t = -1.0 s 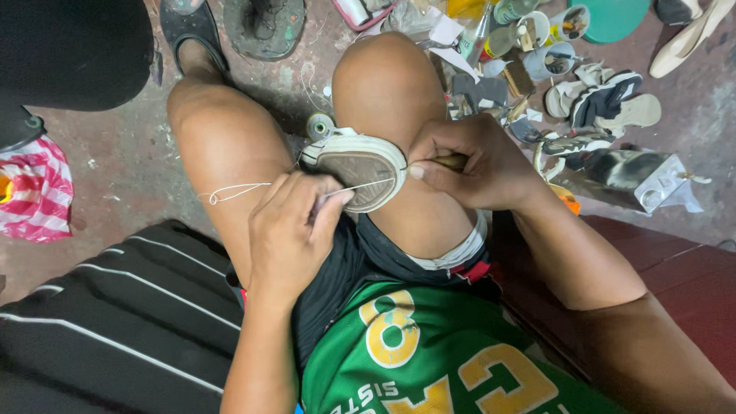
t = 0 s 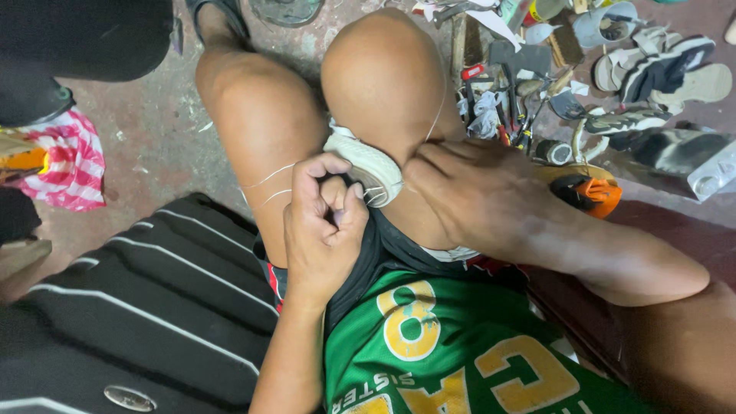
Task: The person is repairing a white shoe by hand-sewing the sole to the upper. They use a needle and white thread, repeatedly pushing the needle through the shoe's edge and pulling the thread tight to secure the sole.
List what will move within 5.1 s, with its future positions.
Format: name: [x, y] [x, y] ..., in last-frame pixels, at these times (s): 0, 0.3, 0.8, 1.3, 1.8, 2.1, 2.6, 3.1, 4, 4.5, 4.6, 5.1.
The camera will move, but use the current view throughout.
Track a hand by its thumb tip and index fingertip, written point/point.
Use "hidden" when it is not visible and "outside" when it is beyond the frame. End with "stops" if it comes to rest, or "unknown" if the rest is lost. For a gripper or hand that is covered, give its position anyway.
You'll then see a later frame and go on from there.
white shoe with brown sole: [366, 168] [365, 171] [365, 175] [356, 167] [368, 168] [359, 169] [341, 170] [357, 177] [357, 169] stops
wooden-handled sewing awl: [416, 177] [403, 183] [413, 178] [436, 185] [434, 193] [433, 197] [347, 169] [370, 175] [412, 185] [416, 181] [414, 182] [415, 187]
white thread: [373, 193] [374, 191] [404, 178] [398, 178] [402, 179] [395, 203] [349, 214] [391, 210] [360, 193] [353, 190] [347, 197] [349, 204]
left hand: [358, 187]/[343, 167] [358, 188]/[342, 170] [403, 189]/[349, 162] [421, 194]/[407, 182] [392, 193]/[383, 191] [350, 212]/[329, 172] [397, 219]/[326, 147] [409, 224]/[331, 143] [344, 207]/[324, 199] [336, 202]/[325, 195] [316, 211]/[310, 210] [340, 222]/[299, 241]
right hand: [419, 197]/[415, 176] [401, 200]/[422, 179] [421, 184]/[470, 166] [445, 186]/[494, 172] [423, 243]/[441, 193] [415, 216]/[419, 200] [382, 215]/[384, 209] [556, 122]/[538, 94] [371, 208]/[377, 163] [377, 207]/[379, 160] [374, 207]/[375, 162] [377, 204]/[372, 167]

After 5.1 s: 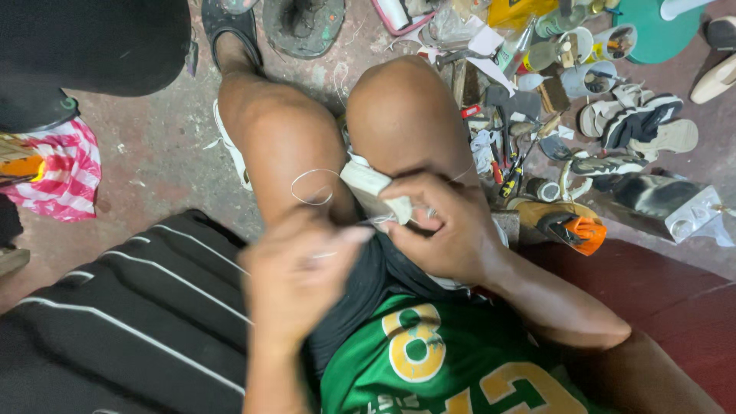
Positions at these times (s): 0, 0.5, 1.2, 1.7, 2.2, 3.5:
white shoe with brown sole: [375, 191] [375, 193] [371, 199] [367, 204] [374, 202] [375, 197]
wooden-handled sewing awl: [429, 212] [425, 212] [447, 209] [465, 206] [432, 175] [410, 212]
white thread: [366, 223] [334, 212] [361, 213] [413, 222] [448, 156] [411, 199]
left hand: [358, 241]/[317, 257] [295, 226]/[280, 197] [355, 212]/[340, 225] [368, 237]/[349, 225] [385, 232]/[350, 236] [395, 231]/[359, 220]
right hand: [390, 225]/[390, 190] [379, 229]/[389, 176] [381, 237]/[372, 188] [430, 215]/[442, 216] [409, 196]/[422, 214] [454, 241]/[423, 218]

